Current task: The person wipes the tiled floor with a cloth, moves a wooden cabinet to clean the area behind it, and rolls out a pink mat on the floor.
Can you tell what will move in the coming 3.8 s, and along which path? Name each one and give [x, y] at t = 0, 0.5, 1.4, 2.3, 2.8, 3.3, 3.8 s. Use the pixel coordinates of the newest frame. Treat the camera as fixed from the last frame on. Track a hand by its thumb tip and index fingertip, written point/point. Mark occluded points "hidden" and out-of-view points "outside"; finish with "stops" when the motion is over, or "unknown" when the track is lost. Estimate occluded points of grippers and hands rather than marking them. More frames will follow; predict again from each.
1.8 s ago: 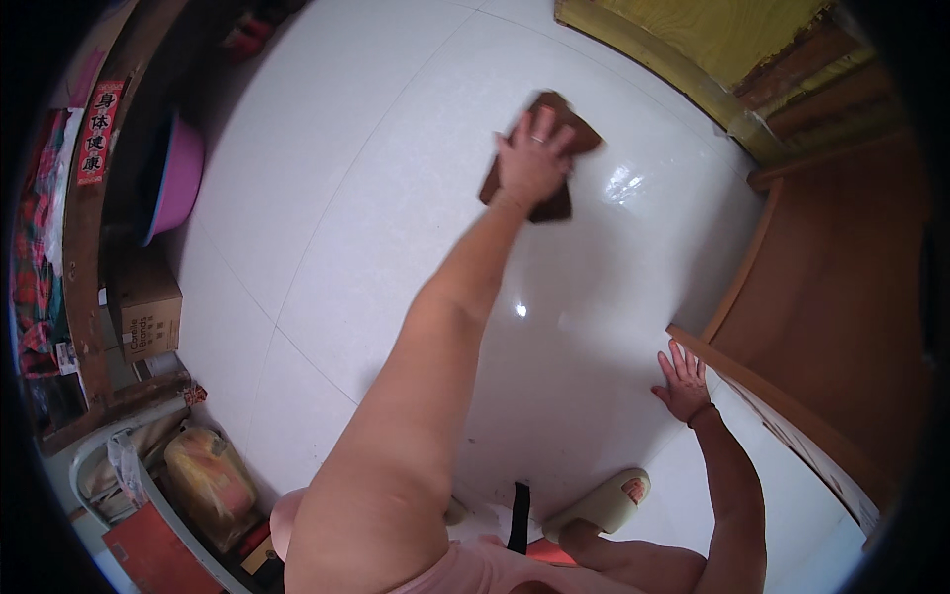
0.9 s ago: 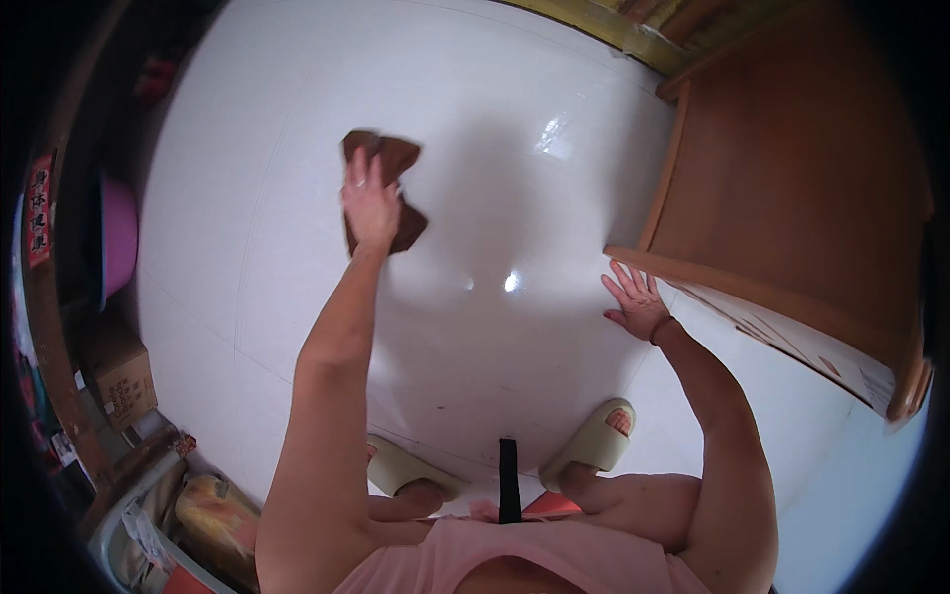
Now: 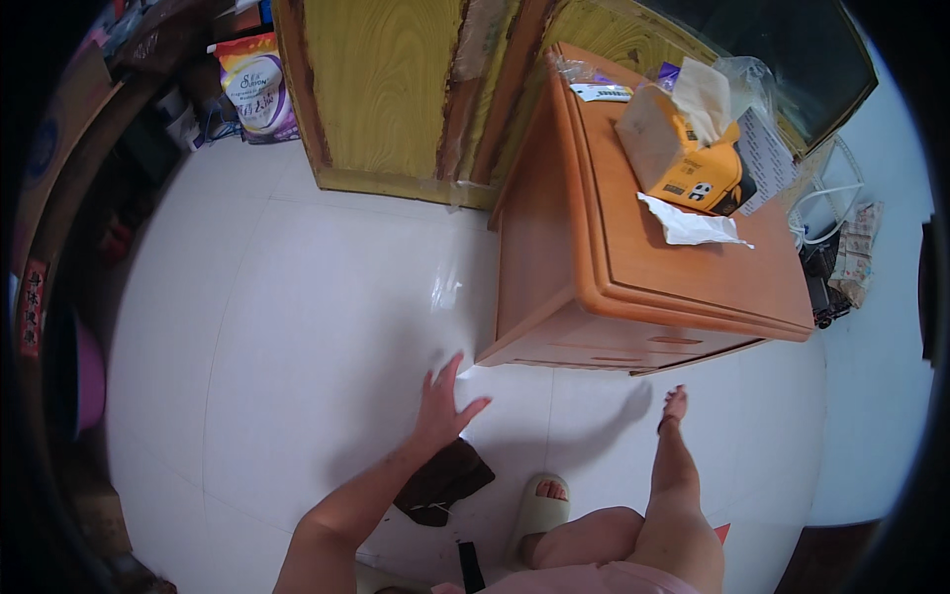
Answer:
brown cleaning cloth: [444, 480] [444, 480] [444, 480] [444, 480] [433, 487] [442, 375] [575, 349]
small wooden cabinet: [631, 238] [622, 250] [589, 260] [254, 266] [193, 291] stops
left hand: [477, 410]/[452, 367] [474, 307]/[479, 313] [453, 312]/[473, 324] [157, 368]/[170, 357] [305, 428]/[283, 407] [375, 419]/[364, 393] [407, 363]/[390, 341]
right hand: [661, 385]/[654, 387] [695, 359]/[677, 347] [679, 361]/[670, 354] [389, 324]/[377, 317] [444, 495]/[414, 487] [441, 394]/[422, 368] [568, 355]/[575, 331]

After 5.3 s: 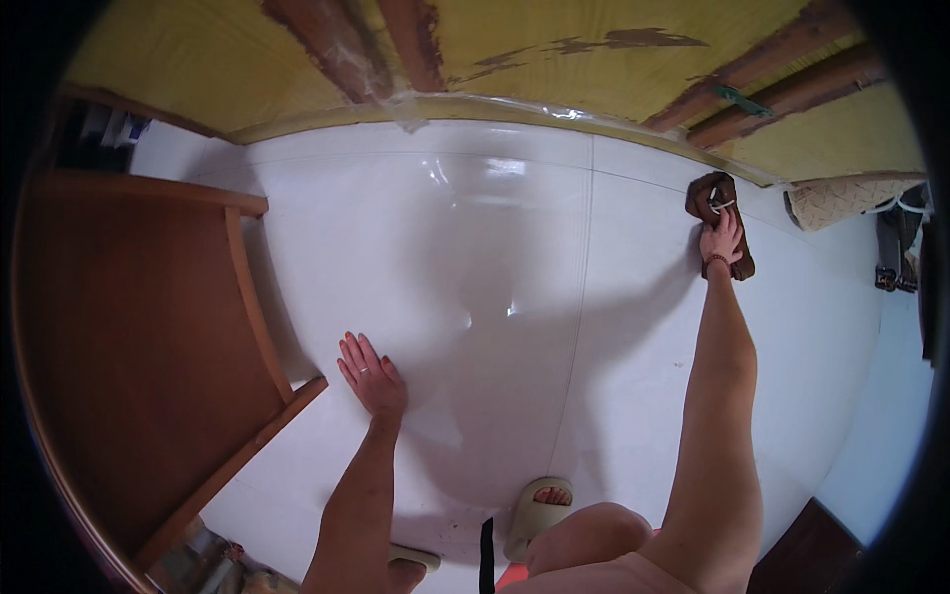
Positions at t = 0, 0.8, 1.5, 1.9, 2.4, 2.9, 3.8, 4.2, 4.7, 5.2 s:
brown cleaning cloth: [720, 223] [373, 163] [434, 154] [396, 216] [544, 356] [539, 344] [673, 347] [566, 298] [506, 335] [530, 327]
left hand: [381, 361]/[359, 338] [394, 359]/[369, 336] [401, 359]/[376, 335] [401, 359]/[376, 335] [394, 352]/[367, 326] [359, 455]/[342, 427] [410, 459]/[400, 415] [400, 462]/[387, 422] [410, 486]/[398, 439] [536, 379]/[571, 326]
right hand: [705, 228]/[718, 208] [351, 193]/[345, 152] [406, 167]/[410, 138] [399, 249]/[376, 230] [553, 384]/[526, 373] [540, 373]/[520, 364] [676, 358]/[663, 329] [565, 318]/[550, 285] [578, 274]/[560, 250] [584, 239]/[561, 217]

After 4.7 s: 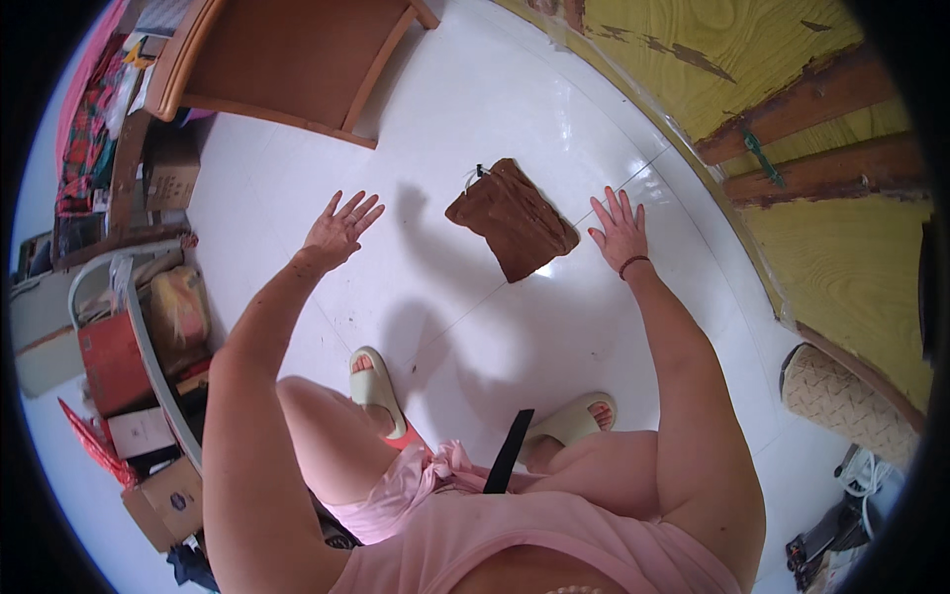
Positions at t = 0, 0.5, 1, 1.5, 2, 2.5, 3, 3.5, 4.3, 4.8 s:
brown cleaning cloth: [512, 220] [531, 226] [520, 219] [520, 219] [520, 219] [520, 219] [520, 219] [520, 219] [538, 233] [472, 13]
left hand: [359, 249]/[384, 207] [502, 260]/[554, 242] [413, 126]/[406, 113] [435, 56]/[419, 40] [439, 51]/[434, 35] [438, 54]/[441, 40] [476, 73]/[474, 70] [435, 16]/outside [513, 245]/[541, 227] [468, 13]/outside
right hand: [594, 228]/[596, 202] [617, 206]/[613, 177] [607, 187]/[611, 159] [611, 196]/[614, 166] unknown

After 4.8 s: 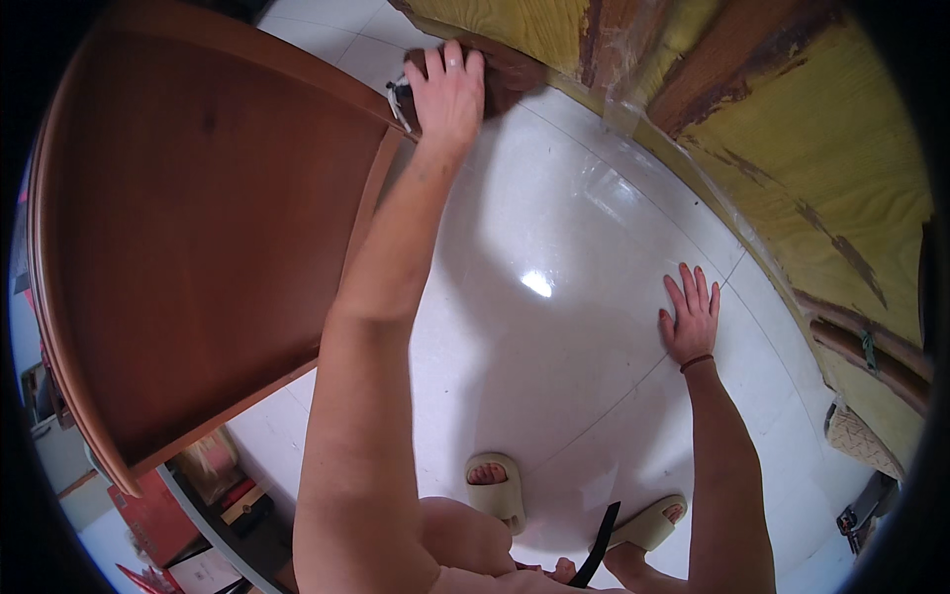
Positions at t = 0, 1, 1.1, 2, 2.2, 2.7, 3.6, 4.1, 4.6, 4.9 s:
brown cleaning cloth: [468, 83] [460, 147] [460, 150] [459, 92] [479, 104] [647, 243] [625, 228] [622, 203] [700, 267] [732, 310]
left hand: [464, 85]/[463, 60] [459, 185]/[443, 152] [465, 187]/[447, 157] [468, 71]/[445, 51] [499, 93]/[474, 64] [658, 261]/[682, 245] [545, 262]/[531, 222] [539, 282]/[530, 245] unknown
right hand: [669, 316]/[669, 280] [666, 316]/[668, 282] [666, 316]/[669, 282] [663, 318]/[666, 284] [664, 318]/[667, 285] [670, 311]/[675, 279] [668, 296]/[690, 263] [580, 210]/[596, 167] [678, 271]/[703, 239] [722, 316]/[743, 287]

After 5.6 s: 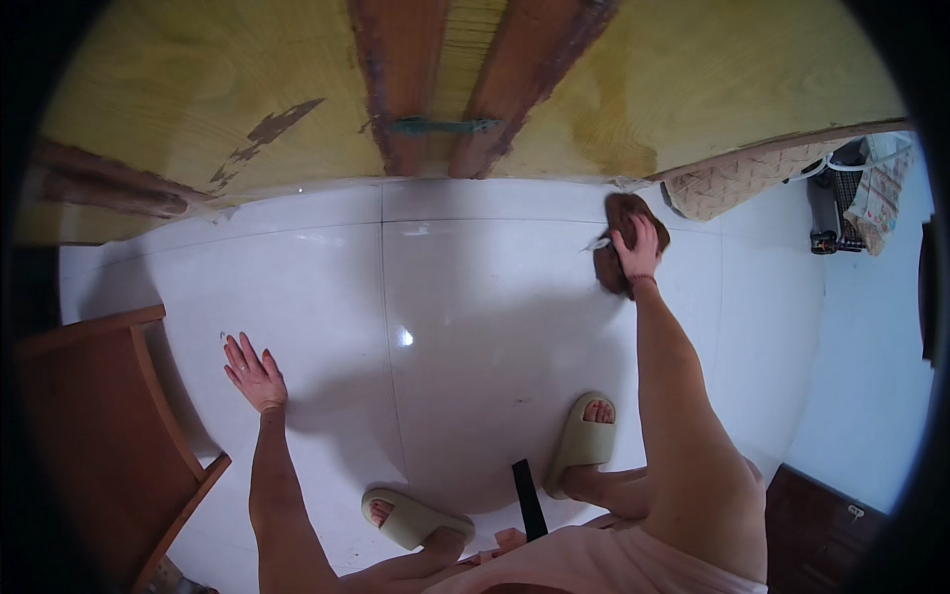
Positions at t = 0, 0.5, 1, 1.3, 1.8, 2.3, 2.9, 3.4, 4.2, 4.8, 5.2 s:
brown cleaning cloth: [629, 244] [603, 276] [344, 286] [387, 430] [583, 259] [316, 272] [486, 441] [444, 243] [349, 451] [434, 431] [450, 359]
left hand: [260, 353]/[237, 334] [268, 350]/[243, 332] [265, 352]/[241, 332] [262, 351]/[240, 331] [297, 383]/[293, 358] [319, 419]/[325, 401] [278, 391]/[272, 371] [319, 483]/[322, 487] [254, 482]/[253, 479] [159, 520]/[157, 494] [158, 490]/[162, 467]
right hand: [610, 238]/[628, 218] [585, 268]/[606, 244] [335, 330]/[311, 310] [393, 460]/[374, 456] [564, 261]/[591, 229] [308, 302]/[284, 278] [496, 449]/[470, 453] [424, 255]/[437, 220] [352, 452]/[329, 452] [458, 441]/[430, 440] [472, 370]/[446, 370]

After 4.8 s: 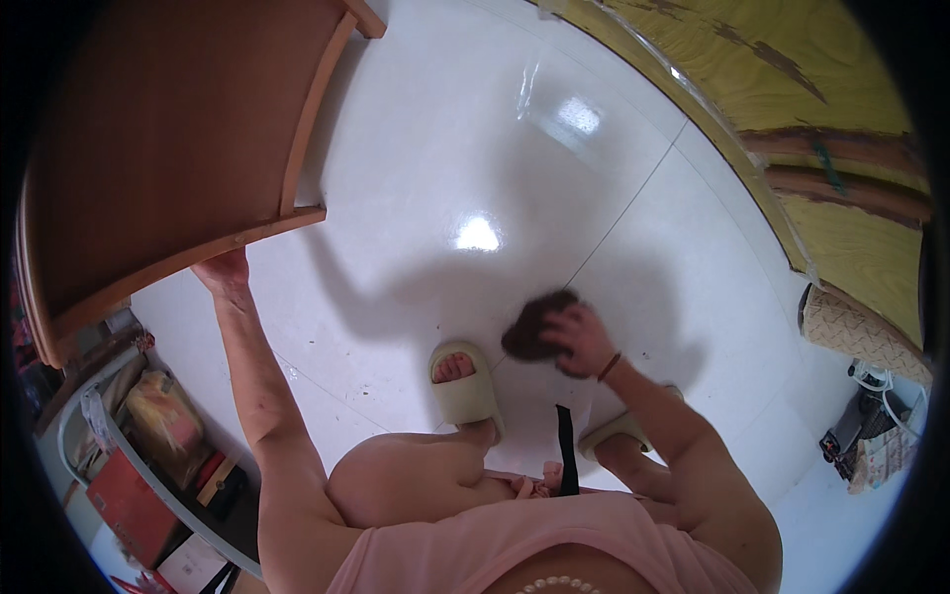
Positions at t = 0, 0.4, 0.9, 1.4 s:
brown cleaning cloth: [546, 328] [614, 282] [589, 367] [725, 241]
left hand: [175, 236]/[195, 206] [199, 203]/[224, 182] [211, 200]/[234, 181] [251, 170]/[275, 149]
right hand: [564, 351]/[547, 334] [628, 303]/[617, 287] [589, 391]/[577, 368] [720, 253]/[734, 232]

